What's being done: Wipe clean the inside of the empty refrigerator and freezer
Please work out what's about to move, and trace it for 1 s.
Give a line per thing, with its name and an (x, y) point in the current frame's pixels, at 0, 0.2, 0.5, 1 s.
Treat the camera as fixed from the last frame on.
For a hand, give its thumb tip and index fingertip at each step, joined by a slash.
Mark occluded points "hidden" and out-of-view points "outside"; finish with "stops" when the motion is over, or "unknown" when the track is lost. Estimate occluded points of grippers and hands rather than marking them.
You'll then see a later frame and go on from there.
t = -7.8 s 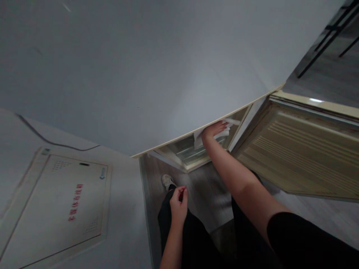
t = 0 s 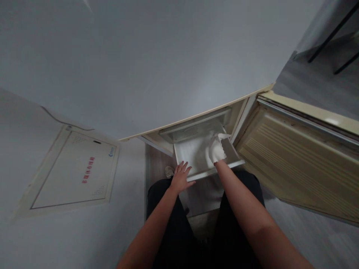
white cleaning cloth: hidden (196, 146) (182, 151) (218, 138)

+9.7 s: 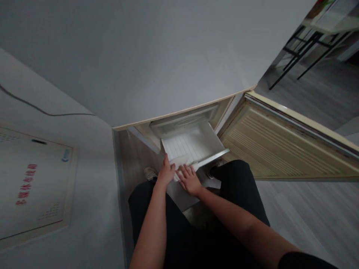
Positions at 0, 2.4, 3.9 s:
white cleaning cloth: (183, 168) (205, 139) (202, 137)
white plastic freezer drawer: (192, 146) (190, 138) (186, 132)
left hand: (174, 164)/(167, 154) (192, 151)/(190, 151) (195, 135)/(197, 146)
right hand: (180, 180)/(177, 172) (201, 141)/(200, 143) (203, 141)/(202, 144)

